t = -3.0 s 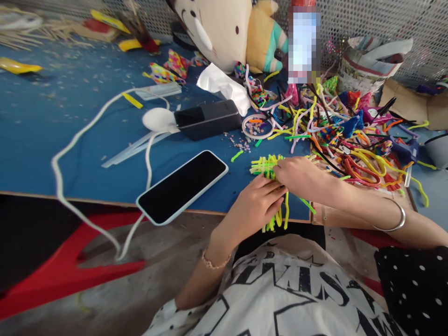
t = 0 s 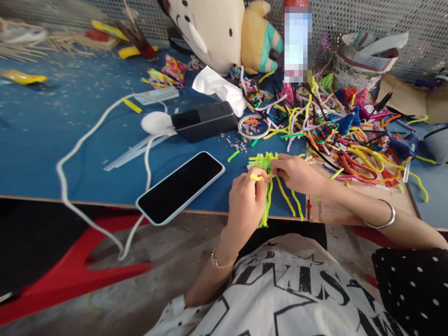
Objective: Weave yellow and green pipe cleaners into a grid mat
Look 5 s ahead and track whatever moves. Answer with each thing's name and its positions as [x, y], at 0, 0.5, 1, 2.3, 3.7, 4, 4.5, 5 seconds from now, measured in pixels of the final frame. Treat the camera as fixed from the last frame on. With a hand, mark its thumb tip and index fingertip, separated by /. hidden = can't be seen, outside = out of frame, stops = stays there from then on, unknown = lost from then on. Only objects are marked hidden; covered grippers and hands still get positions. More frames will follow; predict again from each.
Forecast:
left hand: [258, 179]/[267, 182] [278, 193]/[286, 184] [277, 196]/[286, 188] [267, 187]/[263, 188] [269, 193]/[278, 188] [270, 193]/[280, 188] [272, 194]/[280, 191] [263, 191]/[270, 192]
right hand: [285, 174]/[276, 178] [280, 170]/[272, 174] [275, 170]/[270, 171] [274, 173]/[268, 177] [270, 170]/[270, 179] [271, 172]/[269, 179] [265, 170]/[260, 169] [273, 177]/[267, 178]

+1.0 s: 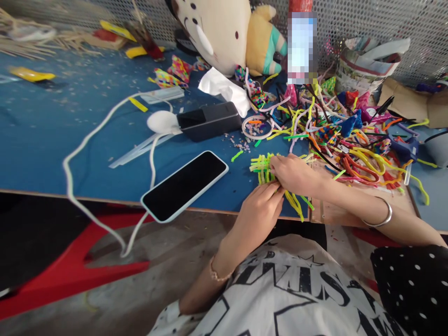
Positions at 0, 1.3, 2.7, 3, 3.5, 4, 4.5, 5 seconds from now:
left hand: [280, 196]/[288, 188] [269, 187]/[265, 188] [272, 193]/[280, 188] [273, 193]/[282, 188] [275, 193]/[282, 191] [266, 190]/[273, 192] [264, 189]/[265, 197] [259, 186]/[261, 194]
right hand: [278, 170]/[273, 171] [276, 173]/[270, 177] [273, 170]/[272, 179] [274, 172]/[272, 179] [268, 170]/[263, 169] [275, 177]/[269, 178] [278, 177]/[267, 182] [276, 177]/[271, 183]

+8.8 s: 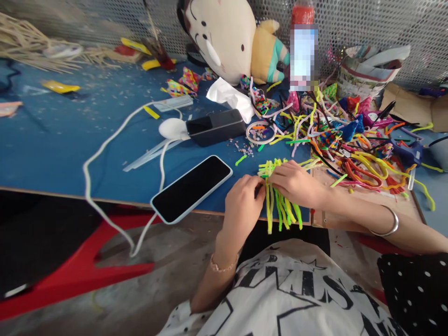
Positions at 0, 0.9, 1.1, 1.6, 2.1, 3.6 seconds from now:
left hand: [259, 187]/[264, 187] [256, 179]/[257, 188] [251, 180]/[253, 181] [295, 216]/[306, 201] [297, 215]/[306, 200] [299, 215]/[306, 199]
right hand: [273, 183]/[270, 187] [275, 210]/[263, 203] [275, 210]/[263, 206] [299, 182]/[302, 189] [299, 171]/[298, 177] [282, 175]/[283, 179]

